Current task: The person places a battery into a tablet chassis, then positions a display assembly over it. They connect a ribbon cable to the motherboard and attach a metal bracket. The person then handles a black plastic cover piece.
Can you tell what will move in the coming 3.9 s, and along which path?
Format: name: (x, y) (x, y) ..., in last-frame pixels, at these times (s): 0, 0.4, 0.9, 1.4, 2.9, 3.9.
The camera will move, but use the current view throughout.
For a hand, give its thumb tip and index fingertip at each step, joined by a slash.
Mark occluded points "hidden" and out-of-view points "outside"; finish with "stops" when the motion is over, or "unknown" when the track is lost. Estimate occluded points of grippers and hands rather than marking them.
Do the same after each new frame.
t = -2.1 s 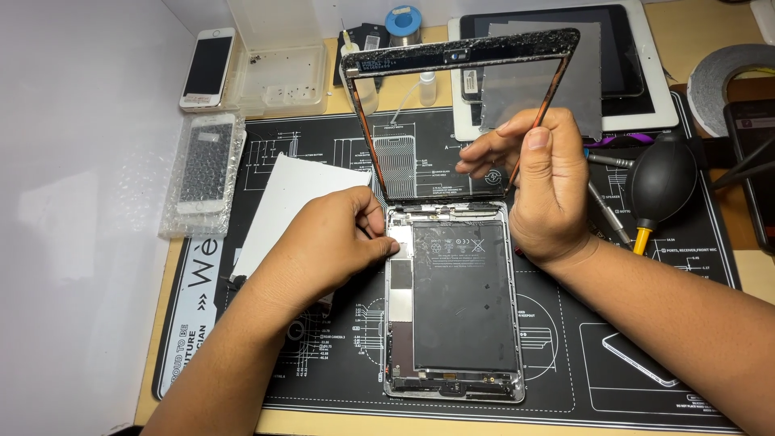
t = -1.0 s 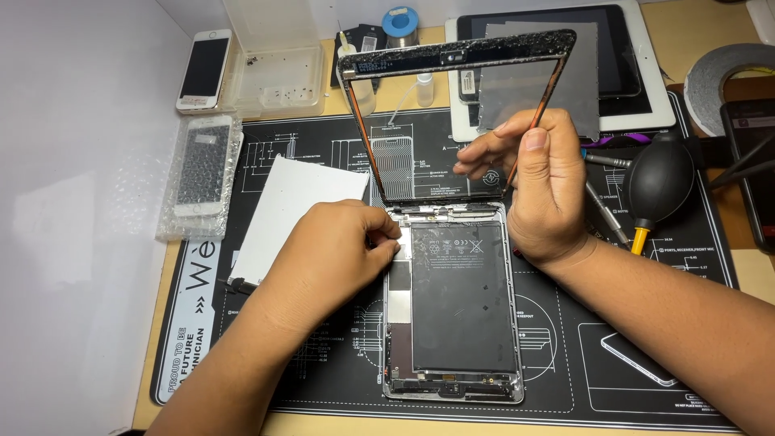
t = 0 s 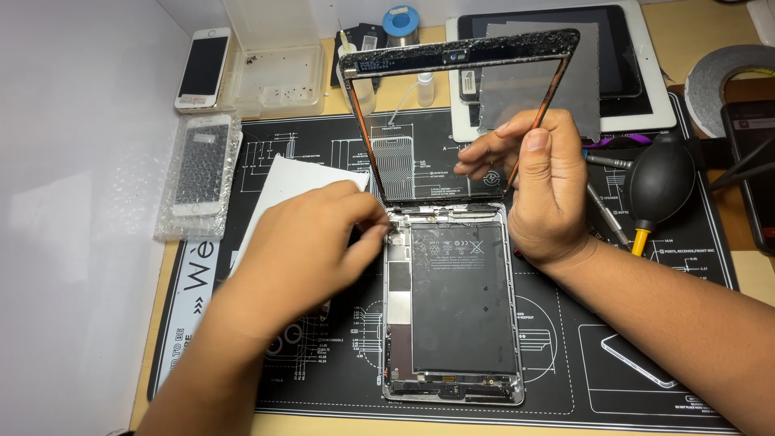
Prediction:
tablet touchscreen glass with black frame: (449, 124) (454, 123) (455, 123) (455, 125) (456, 123) (467, 119)
LCD display panel with silver back: (291, 194) (291, 194) (291, 194) (307, 227) (221, 186) (383, 181)
small metal bracket: (352, 194) (309, 150) (325, 140) stops
left hand: (379, 228)/(374, 231) (297, 158)/(307, 149) (304, 147)/(308, 131) (355, 225)/(259, 197) (151, 162)/(150, 221) (273, 156)/(288, 181)

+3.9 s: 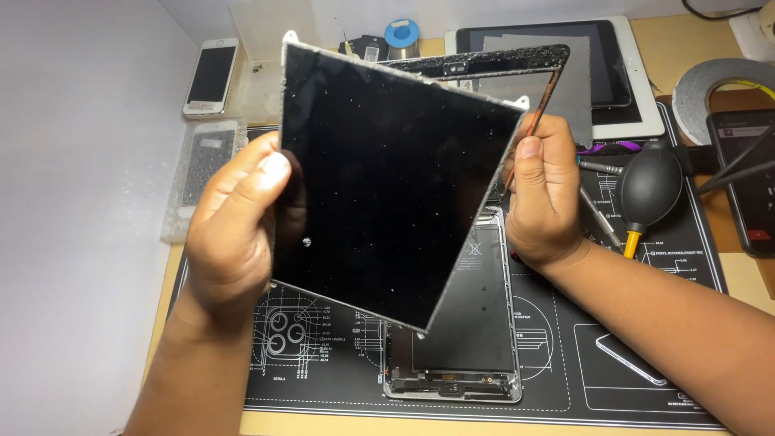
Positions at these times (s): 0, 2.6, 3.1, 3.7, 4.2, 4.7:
tablet touchscreen glass with black frame: (466, 127) (452, 140) (452, 139) (453, 134) (454, 135) (448, 133)
LCD display panel with silver back: (390, 182) hidden hidden (553, 392) (290, 212) (299, 206)
right hand: (529, 143)/(508, 143) (539, 145)/(504, 138) (538, 143)/(503, 136) (538, 141)/(504, 134) (537, 141)/(503, 136) (523, 146)/(539, 117)

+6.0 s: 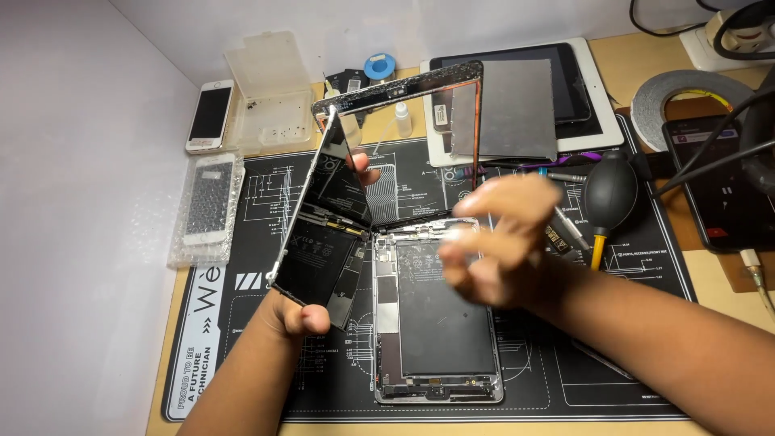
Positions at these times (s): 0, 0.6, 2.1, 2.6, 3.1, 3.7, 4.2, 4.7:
tablet touchscreen glass with black frame: (412, 154) (414, 152) (381, 184) (385, 177) (396, 176) (415, 167) stops
LCD display panel with silver back: (325, 224) (327, 217) (308, 249) (307, 246) (309, 249) (314, 229) (285, 240) (351, 235)
left hand: (288, 229)/(313, 209) (307, 282)/(338, 204) (290, 357)/(342, 174) (291, 356)/(337, 173) (285, 357)/(341, 172) (331, 365)/(323, 154) (267, 236)/(293, 161) (287, 212)/(313, 202)
right hand: (443, 256)/(462, 229) (349, 297)/(351, 292) (530, 264)/(564, 278) (597, 270)/(570, 269) (481, 177)/(508, 101) (483, 153)/(469, 138) stops

